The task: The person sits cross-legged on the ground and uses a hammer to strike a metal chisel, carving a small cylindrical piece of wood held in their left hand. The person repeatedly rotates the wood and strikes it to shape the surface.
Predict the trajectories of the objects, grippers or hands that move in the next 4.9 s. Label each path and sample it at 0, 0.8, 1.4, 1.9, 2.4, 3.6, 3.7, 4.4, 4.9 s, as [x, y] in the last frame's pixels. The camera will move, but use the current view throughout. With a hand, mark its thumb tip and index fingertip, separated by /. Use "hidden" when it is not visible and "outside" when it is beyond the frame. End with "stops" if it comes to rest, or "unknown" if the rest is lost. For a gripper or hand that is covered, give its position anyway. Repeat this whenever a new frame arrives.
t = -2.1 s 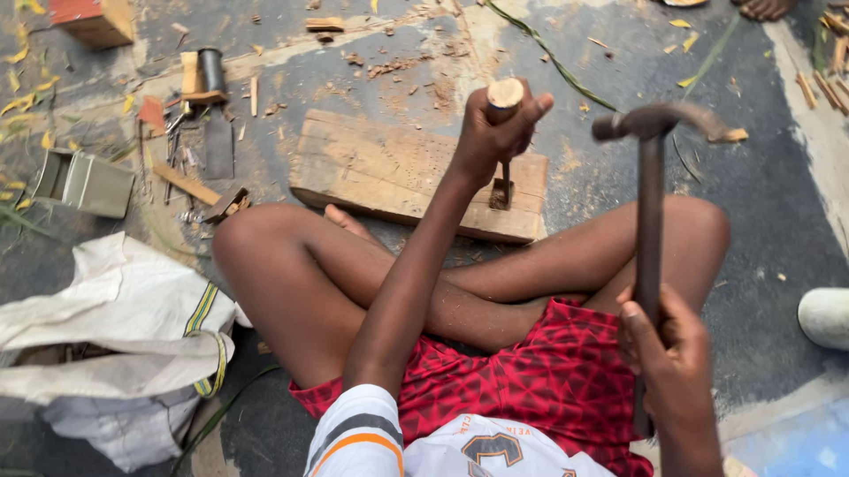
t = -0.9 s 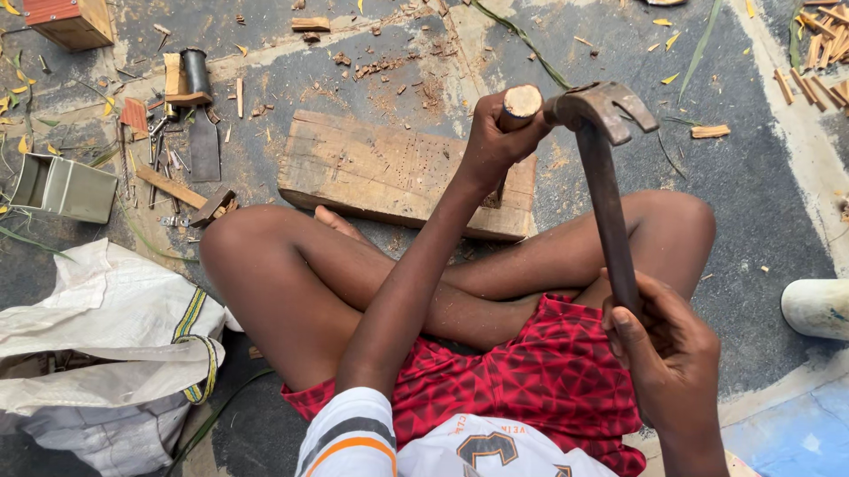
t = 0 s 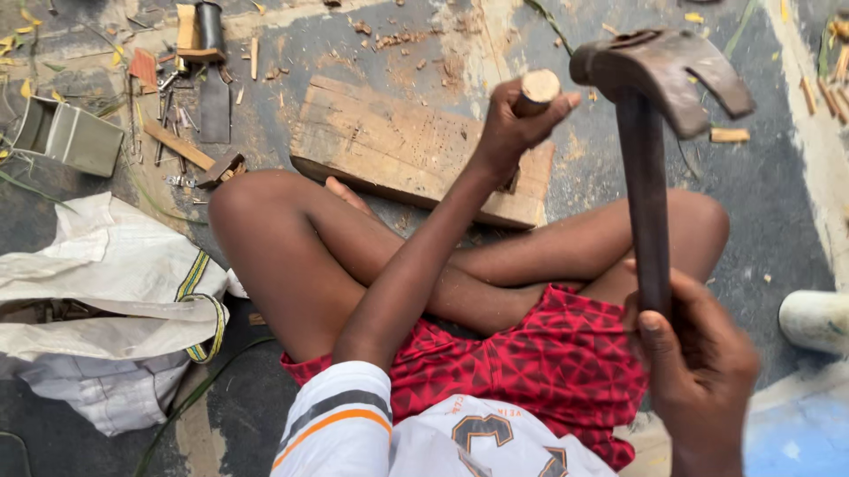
metal claw hammer: [647, 199] [771, 217] [681, 248] [588, 261] [576, 261] [672, 291] [667, 297] [591, 260] [600, 257]
wooden-handled chisel: [527, 122] [563, 124] [547, 123] [504, 112] [524, 131] [554, 154] [547, 150] [556, 147] [540, 139]
left hand: [569, 104]/[557, 115] [617, 132]/[586, 131] [606, 123]/[596, 111] [547, 69]/[526, 69] [570, 103]/[545, 108] [596, 151]/[569, 143] [594, 144]/[571, 138] [602, 160]/[595, 127] [589, 122]/[557, 127]
right hand: [638, 311]/[638, 271] [709, 318]/[691, 290] [637, 324]/[627, 322] [562, 306]/[562, 311] [552, 306]/[552, 306] [653, 323]/[615, 317] [653, 323]/[612, 323] [580, 281]/[558, 284] [589, 272]/[569, 271]

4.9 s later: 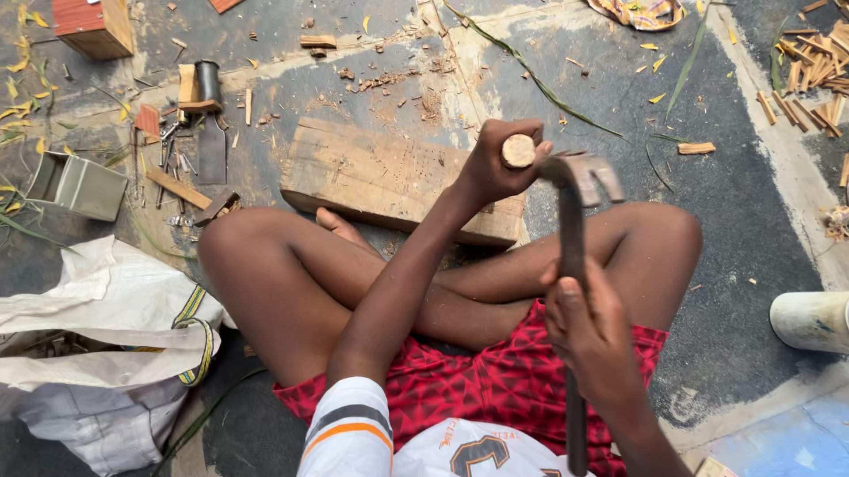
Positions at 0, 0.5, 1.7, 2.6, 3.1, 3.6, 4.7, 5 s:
metal claw hammer: [572, 265] [562, 284] [579, 316] [541, 287] [583, 284] [671, 260] [619, 194] [702, 249]
wooden-handled chisel: [512, 164] [518, 166] [498, 188] [493, 186] [493, 183] [497, 168] [492, 153] [494, 147]
left hand: [554, 147]/[526, 153] [557, 154]/[527, 156] [534, 216]/[511, 184] [525, 206]/[515, 175] [529, 205]/[509, 173] [530, 183]/[526, 145] [530, 146]/[523, 105] [527, 136]/[520, 92]
right hand: [562, 279]/[546, 281] [547, 307]/[533, 306] [569, 345]/[549, 341] [532, 304]/[524, 308] [584, 299]/[564, 310] [658, 324]/[624, 321] [611, 220]/[591, 241] [693, 184]/[653, 201]

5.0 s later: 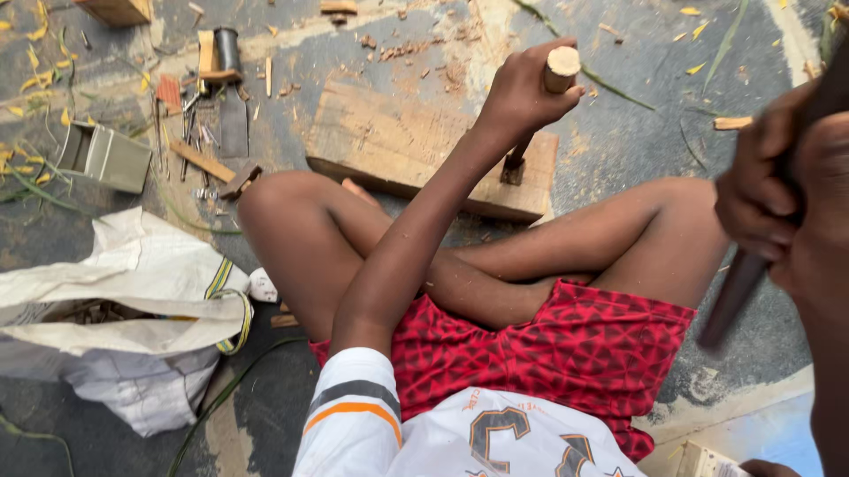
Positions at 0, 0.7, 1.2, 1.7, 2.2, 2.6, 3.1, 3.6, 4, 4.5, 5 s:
metal claw hammer: [789, 199] [685, 161] [578, 254] [571, 258] [569, 251] [569, 261] [560, 260] [557, 261] [560, 263] [562, 262] [570, 275]
wooden-handled chisel: [543, 103] [532, 103] [486, 99] [536, 98] [539, 98] [520, 97] [546, 97] [547, 93] [538, 84] [534, 88] [538, 82]
left hand: [579, 91]/[574, 42] [567, 78]/[570, 59] [498, 37]/[500, 35] [562, 94]/[563, 50] [579, 89]/[554, 55] [557, 63]/[540, 53] [568, 65]/[571, 51] [572, 60]/[576, 43] [560, 41]/[561, 29] [570, 38]/[558, 37] [578, 45]/[562, 45]
right hand: [785, 127]/[734, 149] [691, 153]/[664, 181] [583, 233]/[568, 246] [563, 236]/[564, 252] [561, 234]/[559, 246] [560, 240]/[560, 251] [553, 239]/[553, 247] [550, 238]/[549, 247] [548, 241]/[550, 248] [546, 249]/[551, 251] [556, 285]/[548, 273]

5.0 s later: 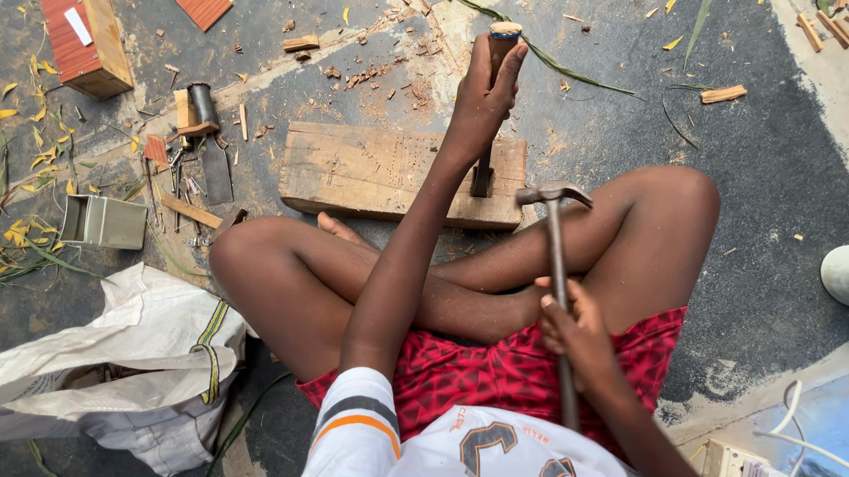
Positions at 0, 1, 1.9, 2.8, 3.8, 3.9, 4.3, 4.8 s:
metal claw hammer: [560, 285] [634, 97] [692, 100] [719, 128] [616, 179] [650, 162] [539, 188] [522, 186]
wooden-handled chisel: [494, 95] [520, 114] [512, 124] [508, 131] [494, 148] [498, 147] [494, 137] [463, 181]
left hand: [523, 54]/[514, 53] [553, 108]/[539, 96] [542, 119]/[527, 113] [542, 131]/[527, 120] [527, 150]/[519, 118] [533, 160]/[522, 131] [547, 73]/[538, 103] [484, 158]/[475, 184]
right hand: [545, 298]/[539, 285] [661, 156]/[653, 119] [688, 170]/[689, 123] [679, 206]/[689, 153] [623, 226]/[620, 193] [628, 212]/[625, 194] [522, 175]/[527, 171] [507, 189]/[513, 191]

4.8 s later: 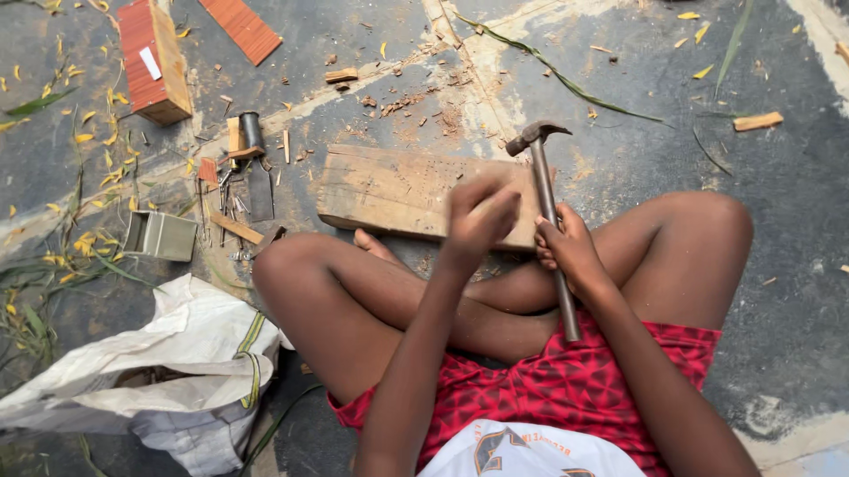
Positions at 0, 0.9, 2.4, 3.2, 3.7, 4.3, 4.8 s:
metal claw hammer: [549, 216] [547, 228] [541, 224] [546, 224] [546, 220] [545, 223] [607, 237]
wooden-handled chisel: [491, 212] [511, 178] [489, 200] [496, 202] [496, 201] [460, 178] [492, 178]
left hand: [512, 191]/[502, 215] [545, 147]/[537, 178] [507, 172]/[495, 210] [513, 174]/[507, 211] [511, 178]/[511, 193] [469, 149]/[461, 156] [522, 170]/[504, 177]
right hand: [534, 218]/[540, 220] [529, 220]/[534, 218] [528, 227]/[532, 225] [531, 225]/[535, 222] [531, 225]/[535, 221] [532, 226]/[536, 224] [596, 273]/[590, 251]

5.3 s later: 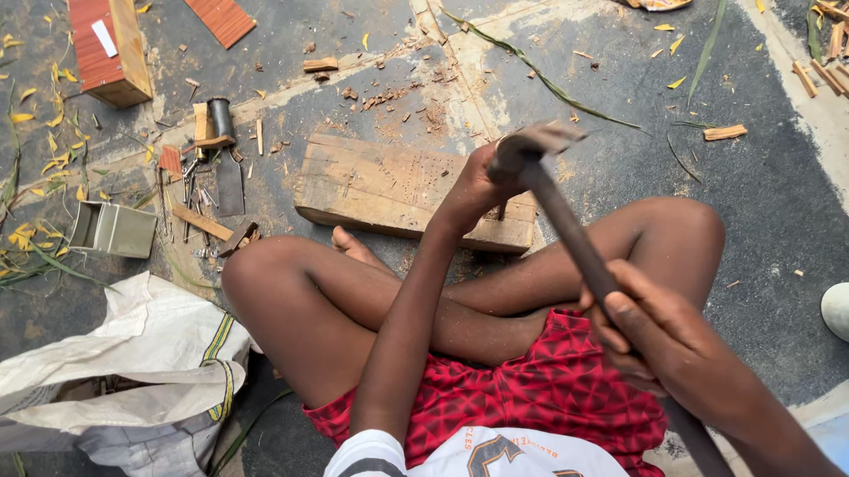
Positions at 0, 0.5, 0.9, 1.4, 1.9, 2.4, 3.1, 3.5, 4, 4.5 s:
metal claw hammer: [597, 272] [640, 263] [631, 260] [659, 266] [626, 283] [608, 294] [607, 291] [608, 291] [599, 289] [597, 288]
wooden-handled chisel: [501, 183] [533, 177] [539, 177] [543, 183] [470, 177] [511, 166] [503, 144] [535, 162] [535, 159] [539, 132]
left hand: [540, 178]/[532, 170] [572, 187]/[560, 182] [581, 202]/[571, 180] [583, 209]/[574, 186] [502, 150]/[488, 161] [545, 165]/[534, 146] [528, 136]/[515, 103] [569, 168]/[559, 130] [567, 163]/[560, 129] [578, 126]/[568, 83]
right hand: [611, 304]/[591, 306] [642, 302]/[639, 307] [625, 299]/[621, 310] [658, 304]/[661, 336] [623, 295]/[610, 308] [603, 296]/[595, 312] [602, 294]/[592, 310] [601, 293]/[593, 307] [589, 294]/[585, 304] [588, 296]/[587, 308]

